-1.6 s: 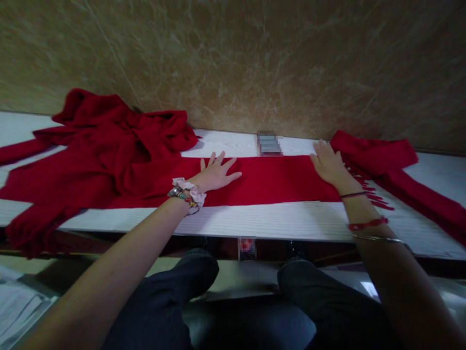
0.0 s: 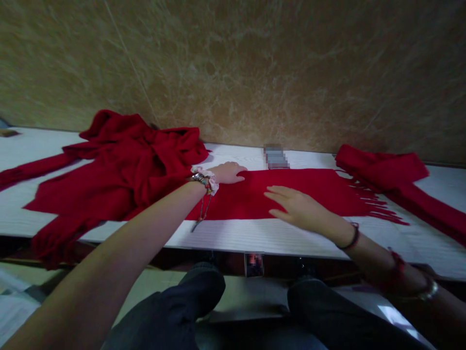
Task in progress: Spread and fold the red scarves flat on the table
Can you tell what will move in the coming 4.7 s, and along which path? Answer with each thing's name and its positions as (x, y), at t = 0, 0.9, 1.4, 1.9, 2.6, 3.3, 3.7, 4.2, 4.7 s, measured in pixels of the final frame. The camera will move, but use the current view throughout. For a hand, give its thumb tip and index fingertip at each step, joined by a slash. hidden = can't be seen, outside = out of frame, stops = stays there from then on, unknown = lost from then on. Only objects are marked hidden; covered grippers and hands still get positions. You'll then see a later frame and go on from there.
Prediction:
long red fringed scarf: (244, 194) (238, 193) (286, 161) (286, 206) (270, 181) (263, 191) (263, 179) (260, 181) (263, 179)
left hand: (244, 180)/(247, 173) (246, 169)/(245, 170) (306, 129)/(309, 130) (332, 168)/(328, 163) (296, 201)/(311, 197) (260, 197)/(282, 186) (216, 167)/(232, 167) (277, 197)/(286, 188) (275, 202)/(279, 201)
right hand: (274, 207)/(266, 193) (259, 206)/(258, 211) (363, 168)/(352, 169) (374, 205)/(357, 196) (359, 219)/(343, 209) (350, 215)/(330, 204) (339, 209)/(318, 198) (321, 203)/(307, 197) (328, 206)/(314, 199)

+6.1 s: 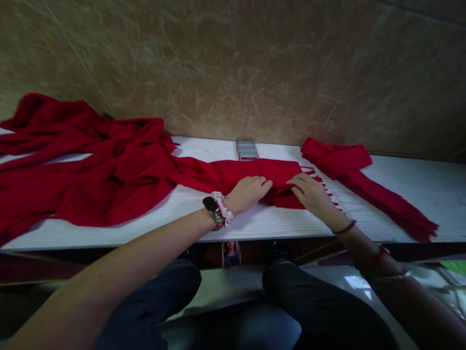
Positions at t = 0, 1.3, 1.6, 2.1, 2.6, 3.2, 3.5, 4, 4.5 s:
left hand: (261, 188)/(267, 188) (253, 201)/(256, 203) (256, 200)/(262, 197) (261, 201)/(259, 200) (272, 196)/(266, 175) (272, 201)/(259, 174) stops
right hand: (292, 185)/(284, 185) (296, 202)/(287, 200) (297, 201)/(290, 199) (301, 205)/(295, 206) (279, 178)/(275, 169) (270, 177)/(263, 169) (285, 169)/(287, 160) (292, 173)/(291, 167) (274, 180)/(272, 171)

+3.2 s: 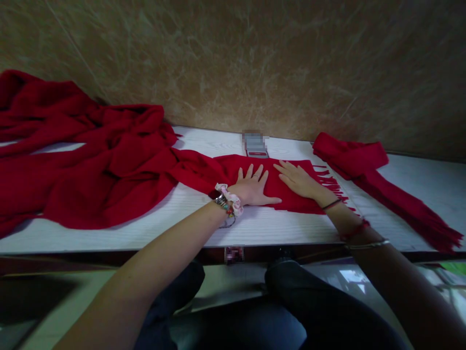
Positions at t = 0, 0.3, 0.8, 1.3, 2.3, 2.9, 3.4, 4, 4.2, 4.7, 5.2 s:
long red fringed scarf: (229, 173) (231, 172) (232, 173) (230, 173) (233, 173) (222, 179) (219, 181) (217, 184) (219, 184) (222, 182) (221, 186)
left hand: (282, 202)/(267, 171) (283, 203)/(267, 172) (283, 202)/(268, 171) (284, 201)/(269, 171) (277, 207)/(272, 180) (182, 188)/(183, 160) (85, 164)/(118, 143) (166, 170)/(175, 145) (194, 177)/(206, 159) (222, 200)/(227, 194) (217, 190)/(225, 186)
right hand: (279, 174)/(272, 165) (296, 167)/(297, 156) (302, 171)/(300, 164) (283, 178)/(281, 168) (290, 177)/(286, 167) (254, 190)/(249, 177) (255, 191)/(249, 179) (258, 192)/(248, 178) (257, 193)/(248, 181) (258, 193)/(251, 193) (256, 200)/(247, 197)

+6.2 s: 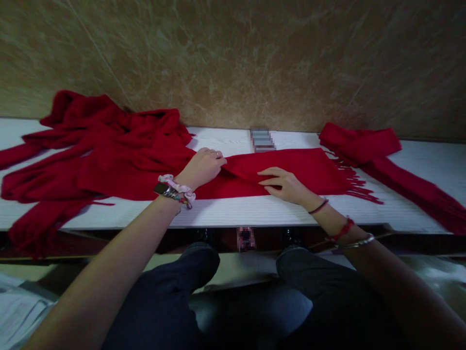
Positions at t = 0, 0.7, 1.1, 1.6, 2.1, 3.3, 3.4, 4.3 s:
left hand: (219, 165)/(223, 166) (194, 183)/(209, 182) (208, 188)/(220, 184) (221, 189)/(227, 193) (218, 193)/(223, 195) (240, 208)/(249, 196) (240, 208)/(249, 197) (250, 203)/(259, 191)
right hand: (265, 185)/(258, 187) (267, 187)/(255, 187) (265, 193)/(253, 191) (269, 189)/(254, 190) (272, 192)/(256, 192) (271, 198)/(261, 195) (276, 196)/(266, 192) (294, 186)/(282, 177)

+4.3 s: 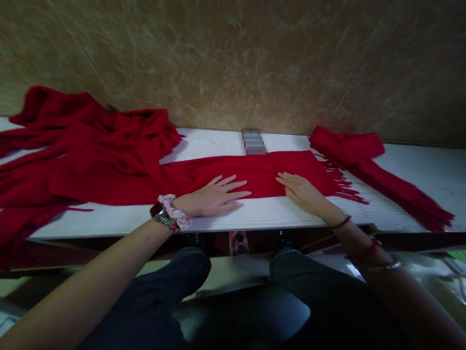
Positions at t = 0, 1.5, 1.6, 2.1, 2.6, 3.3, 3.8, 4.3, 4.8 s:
long red fringed scarf: (227, 171) (229, 187) (231, 186) (231, 185) (231, 181) stops
left hand: (240, 206)/(250, 194) (252, 177)/(256, 169) (244, 172)/(248, 164) (240, 169)/(246, 167) (224, 160)/(229, 162) (218, 160)/(220, 156) (241, 177)/(240, 164) (245, 179)/(240, 163) unknown
right hand: (285, 189)/(273, 179) (257, 192)/(252, 180) (257, 192)/(252, 179) unknown

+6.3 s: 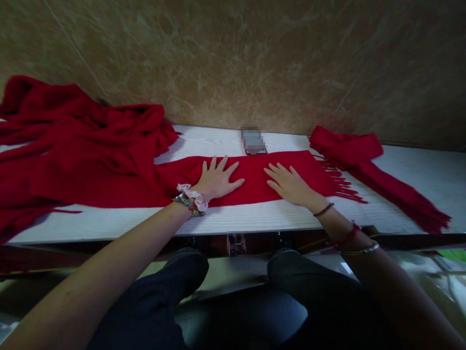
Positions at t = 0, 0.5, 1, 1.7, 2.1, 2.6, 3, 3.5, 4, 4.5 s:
long red fringed scarf: (229, 180) (228, 179) (229, 179) (229, 179) (228, 180) (245, 177) (237, 176) (228, 177) (226, 178) (224, 177)
right hand: (268, 182)/(262, 170) (270, 174)/(267, 161) (302, 172)/(299, 163) (288, 177)/(284, 167) (258, 180)/(254, 167) (278, 178)/(273, 168) (239, 181)/(234, 166) (233, 189)/(227, 177) (233, 188)/(228, 177) (230, 202)/(221, 187)

